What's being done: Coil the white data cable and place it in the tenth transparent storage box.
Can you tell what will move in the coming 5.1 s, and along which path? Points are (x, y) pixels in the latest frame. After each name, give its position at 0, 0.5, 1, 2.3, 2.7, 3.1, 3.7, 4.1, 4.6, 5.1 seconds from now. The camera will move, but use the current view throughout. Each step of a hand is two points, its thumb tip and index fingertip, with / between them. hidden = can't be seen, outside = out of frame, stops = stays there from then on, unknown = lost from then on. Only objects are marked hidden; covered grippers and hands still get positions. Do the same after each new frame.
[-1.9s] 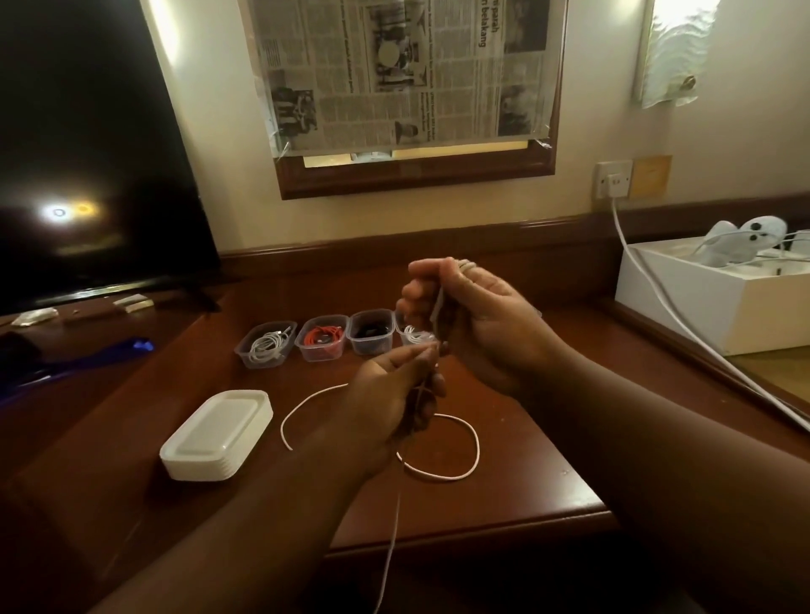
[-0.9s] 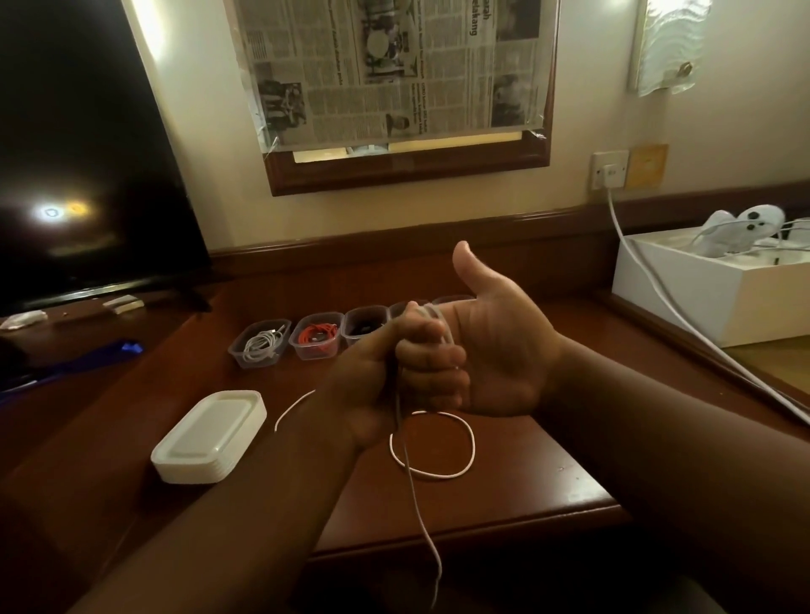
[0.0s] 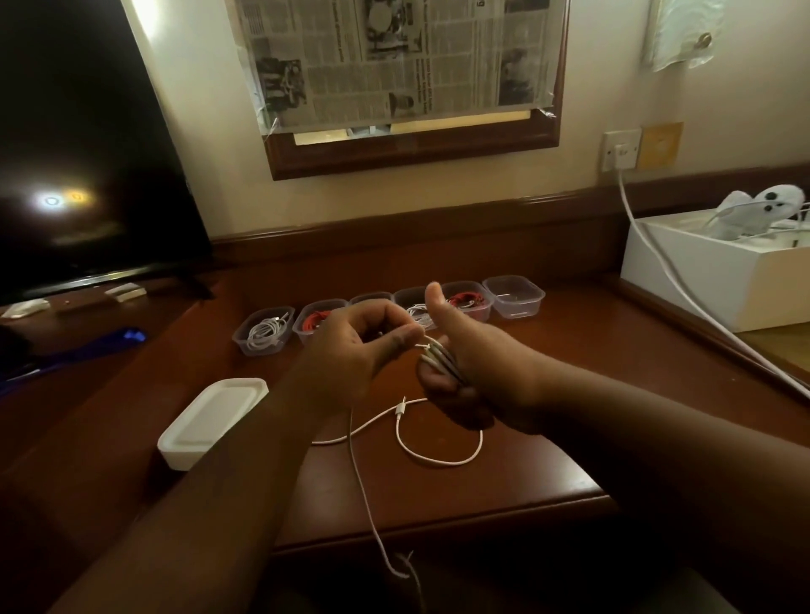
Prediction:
long white data cable: (438, 356) (477, 286) (465, 295) (475, 261) (475, 259) (457, 306) (495, 318) (448, 322) (436, 355) (446, 364)
left hand: (419, 327)/(419, 338) (435, 357)/(449, 363) (415, 317)/(419, 352) (460, 372)/(471, 382) (416, 378)/(453, 361) (382, 323)/(393, 348) (406, 354)/(373, 382) (389, 318)/(367, 347) (404, 328)/(440, 326) (414, 319)/(455, 334)
right hand: (428, 283)/(450, 384) (413, 321)/(458, 344) (515, 205)/(448, 276) (485, 210)/(464, 227) (432, 272)/(437, 312) (428, 304)/(462, 346) (498, 260)/(480, 284) (431, 292)/(442, 338) (404, 311)/(419, 362) (428, 292)/(451, 348)

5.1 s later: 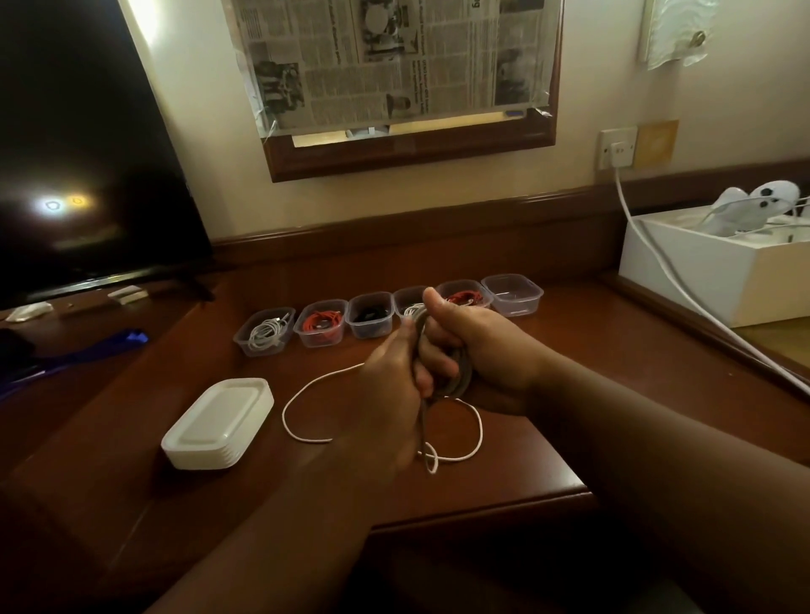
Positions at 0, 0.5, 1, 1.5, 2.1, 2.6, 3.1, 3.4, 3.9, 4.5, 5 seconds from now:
long white data cable: (443, 361) (452, 340) (435, 346) (440, 310) (418, 290) (427, 328) (440, 316) (447, 314) (452, 305) (447, 310) (435, 309)
left hand: (411, 317)/(452, 331) (420, 304)/(452, 309) (423, 305)/(445, 296) (418, 314)/(416, 302) (388, 299)/(408, 291) (434, 337)/(424, 310) (407, 319)/(414, 329) (416, 327)/(434, 325) (422, 333)/(439, 328) (407, 323)/(420, 318) (414, 315)/(427, 311)
right hand: (424, 290)/(447, 345) (429, 294)/(438, 340) (424, 308)/(405, 325) (454, 259)/(436, 293) (439, 254)/(418, 276) (439, 302)/(430, 320) (453, 295)/(448, 315) (464, 290)/(456, 306) (466, 283)/(464, 299) (466, 289)/(454, 309) (453, 302)/(438, 304)

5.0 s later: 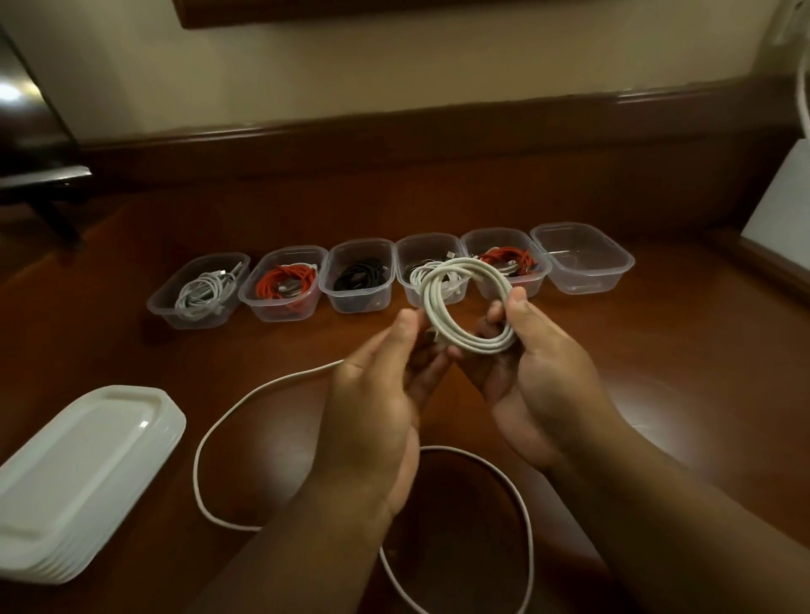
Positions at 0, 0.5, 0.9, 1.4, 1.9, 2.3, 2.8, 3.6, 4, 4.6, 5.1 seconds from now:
long white data cable: (468, 305) (434, 303) (418, 320) (450, 305) (462, 290) (449, 293) (443, 318) (423, 338) (445, 350) (463, 316) (446, 291)
left hand: (425, 320)/(453, 310) (418, 324)/(409, 284) (416, 332)/(408, 288) (438, 345)/(394, 293) (440, 329)/(450, 334) (425, 315)/(437, 302) (422, 328)/(433, 302) (436, 356)/(413, 299) (444, 384)/(443, 299) (439, 362)/(449, 332) (412, 325)/(414, 312)
right hand: (505, 289)/(474, 293) (466, 305)/(439, 329) (443, 331)/(440, 334) (484, 297)/(479, 286) (483, 305)/(475, 314) (473, 325)/(463, 336) (423, 365)/(411, 359) (443, 335)/(433, 323) (465, 319)/(453, 318) (490, 299)/(483, 287) (474, 310)/(470, 297)

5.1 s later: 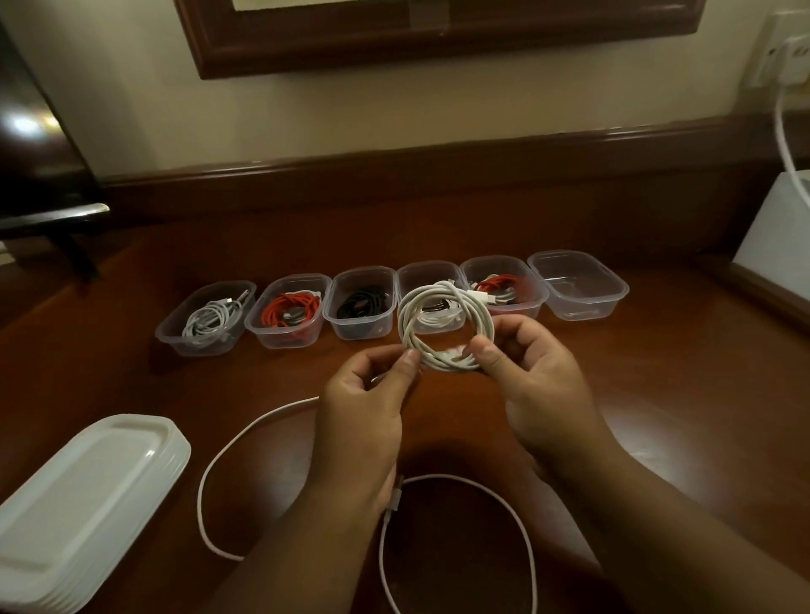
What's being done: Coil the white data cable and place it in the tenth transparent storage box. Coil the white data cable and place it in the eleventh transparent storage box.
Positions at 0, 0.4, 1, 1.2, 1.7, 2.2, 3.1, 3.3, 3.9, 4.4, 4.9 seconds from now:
long white data cable: (445, 327) (428, 351) (433, 372) (420, 365) (471, 384) (582, 328) (563, 272) (562, 272) (605, 314) stops
short white data cable: (396, 495) (396, 495) (396, 495) (396, 495) (396, 495) (396, 495) hidden hidden (395, 522) outside outside
left hand: (413, 356)/(416, 343) (425, 369)/(405, 342) (460, 375)/(426, 336) (444, 358)/(397, 328) (443, 356)/(435, 320) (547, 316)/(547, 294) (582, 311)/(583, 287) (580, 314)/(588, 277) (407, 502)/(401, 471) (397, 573)/(395, 540) (448, 545)/(416, 517)
right hand: (473, 342)/(469, 329) (456, 360)/(448, 347) (450, 381)/(423, 358) (416, 394)/(410, 353) (482, 388)/(460, 350) (579, 311)/(573, 305) (569, 267)/(571, 262) (576, 267)/(577, 263) (513, 497)/(518, 491) (525, 602)/(509, 547) outside

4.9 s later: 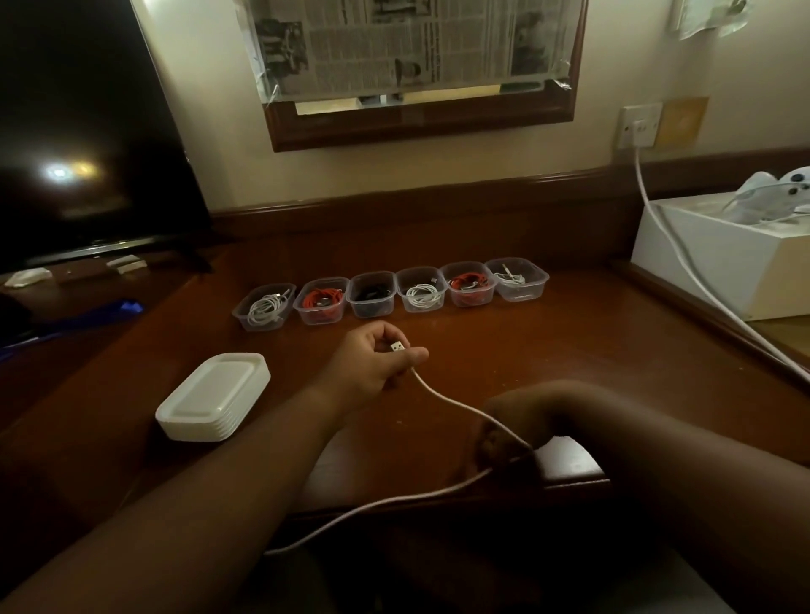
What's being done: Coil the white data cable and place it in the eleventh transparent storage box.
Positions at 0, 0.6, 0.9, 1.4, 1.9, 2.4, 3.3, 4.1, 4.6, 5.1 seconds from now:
short white data cable: (437, 491) (378, 457) (371, 483) (399, 456) (428, 466) (383, 430) (400, 369) (380, 383) (431, 247) (388, 290)
left hand: (424, 354)/(410, 350) (396, 347)/(396, 358) (381, 377)/(379, 380) (430, 300)/(427, 300) (440, 308)/(462, 313) (399, 243)/(410, 254) (408, 254)/(421, 276) (406, 264)/(416, 286) (395, 293)/(397, 305) (416, 288)/(386, 305)
right hand: (487, 451)/(471, 459) (430, 401)/(432, 422) (432, 434)/(433, 447) (432, 306)/(439, 335) (425, 237)/(404, 228) (418, 218)/(438, 241) (435, 181)/(420, 192) (461, 168)/(443, 215) (374, 267)/(401, 304) (392, 244)/(396, 324)

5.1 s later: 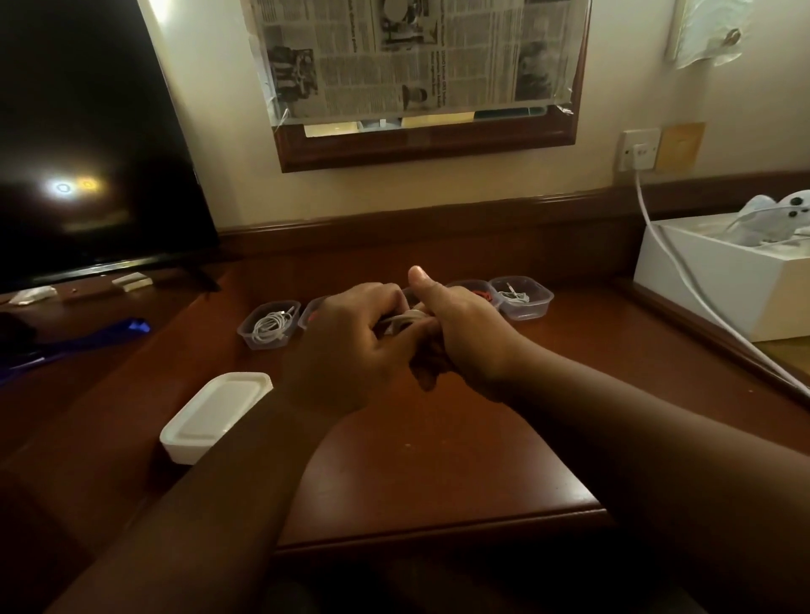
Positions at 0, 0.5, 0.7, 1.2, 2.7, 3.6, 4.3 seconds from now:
short white data cable: (408, 318) (405, 337) (410, 325) (414, 347) (427, 333) (435, 326) (436, 313)
left hand: (432, 314)/(401, 330) (393, 286)/(409, 316) (399, 287)/(403, 315) (421, 324)/(403, 346) (405, 317)/(415, 315) (421, 337)/(420, 332) (413, 322)/(425, 332)
right hand: (407, 270)/(411, 349) (414, 308)/(386, 318) (416, 299)/(399, 303) (423, 335)/(419, 347) (431, 316)/(430, 328) (442, 310)/(442, 323) (456, 302)/(448, 311)

